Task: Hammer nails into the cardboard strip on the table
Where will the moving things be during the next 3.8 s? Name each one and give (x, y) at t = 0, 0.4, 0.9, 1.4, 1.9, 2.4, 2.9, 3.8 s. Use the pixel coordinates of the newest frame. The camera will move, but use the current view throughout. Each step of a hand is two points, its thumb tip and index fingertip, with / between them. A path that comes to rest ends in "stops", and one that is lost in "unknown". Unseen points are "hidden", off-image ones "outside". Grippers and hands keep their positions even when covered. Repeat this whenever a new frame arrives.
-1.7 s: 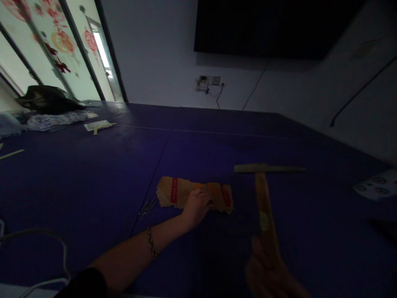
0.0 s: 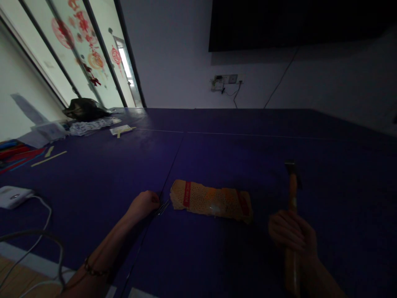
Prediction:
wooden-handled hammer: (292, 217) (292, 218) (285, 217) (278, 220) (271, 219) (259, 219) (262, 219) (262, 220)
small metal nail: hidden (156, 200) (166, 196) (180, 197) (222, 203) (223, 206) (224, 205) (219, 205)
left hand: (156, 206)/(158, 208) (156, 199)/(156, 203) (168, 193)/(166, 192) (184, 203)/(184, 189) (221, 205)/(221, 206) (222, 208)/(223, 208) (223, 209)/(223, 213) (221, 208)/(219, 213)
right hand: (288, 213)/(303, 235) (286, 213)/(302, 235) (280, 213)/(300, 233) (268, 213)/(281, 229) (262, 214)/(275, 231) (245, 219)/(240, 201) (251, 220)/(242, 200) (250, 221)/(242, 202)

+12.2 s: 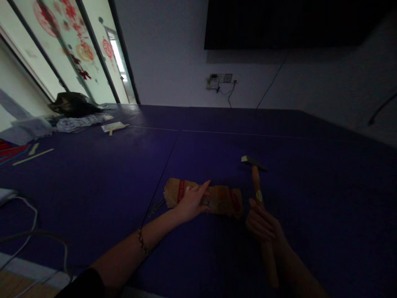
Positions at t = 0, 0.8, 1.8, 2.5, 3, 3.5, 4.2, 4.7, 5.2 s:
wooden-handled hammer: (261, 211) (258, 212) (255, 215) (252, 216) (248, 216) stops
small metal nail: hidden hidden (158, 199) (176, 203) (200, 197) (195, 192) (201, 200) stops
left hand: (211, 209)/(212, 181) (150, 201)/(151, 202) (158, 196)/(156, 200) (174, 203)/(175, 202) (200, 199)/(201, 204) (196, 195)/(197, 189) (201, 201)/(202, 206) stops
right hand: (254, 205)/(249, 209) (249, 210)/(249, 212) (248, 212)/(247, 209) (244, 211)/(241, 211) (237, 210)/(238, 201) stops

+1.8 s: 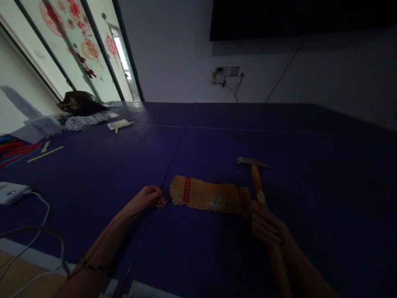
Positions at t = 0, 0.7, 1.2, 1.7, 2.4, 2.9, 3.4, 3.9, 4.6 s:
wooden-handled hammer: (265, 215) (261, 216) (258, 216) stops
small metal nail: (164, 197) (181, 201) (206, 195) (201, 190) (207, 198) (205, 197) (205, 199) (205, 200) (209, 203)
left hand: (164, 194)/(161, 198) (179, 201)/(180, 200) (206, 197)/(207, 202) (202, 194)/(203, 187) (207, 199)/(208, 204) (204, 200)/(205, 204) (204, 200)/(205, 204) (204, 201)/(204, 206) (211, 203)/(210, 207)
right hand: (257, 212)/(256, 209) (253, 211)/(250, 210) (245, 210)/(246, 200) stops

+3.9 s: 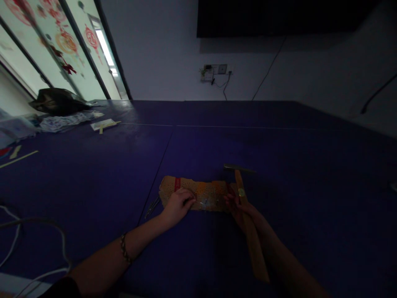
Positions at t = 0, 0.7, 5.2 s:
wooden-handled hammer: (245, 212) (245, 213) (241, 225)
right hand: (235, 205)/(236, 199) (235, 205)/(235, 198) (246, 258)/(233, 253)

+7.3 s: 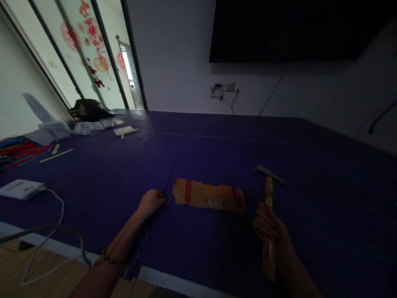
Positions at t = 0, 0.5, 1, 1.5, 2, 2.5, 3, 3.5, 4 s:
wooden-handled hammer: (269, 217) (267, 216) (262, 218) (261, 218) (257, 217) (251, 216) (252, 217) (253, 218) (227, 227)
small metal nail: (166, 199) (169, 196) (184, 199) (187, 195) (201, 192) (204, 199) stops
left hand: (162, 202)/(162, 204) (169, 195)/(167, 197) (184, 204)/(180, 197) (186, 201)/(186, 191) (201, 193)/(199, 194) (204, 200)/(204, 203) stops
right hand: (265, 208)/(268, 213) (263, 207)/(266, 215) (257, 208)/(261, 219) (257, 208)/(261, 218) (249, 208)/(250, 208) (242, 208)/(237, 197) (242, 209)/(238, 198) (242, 209)/(241, 201) (216, 238)/(218, 236)

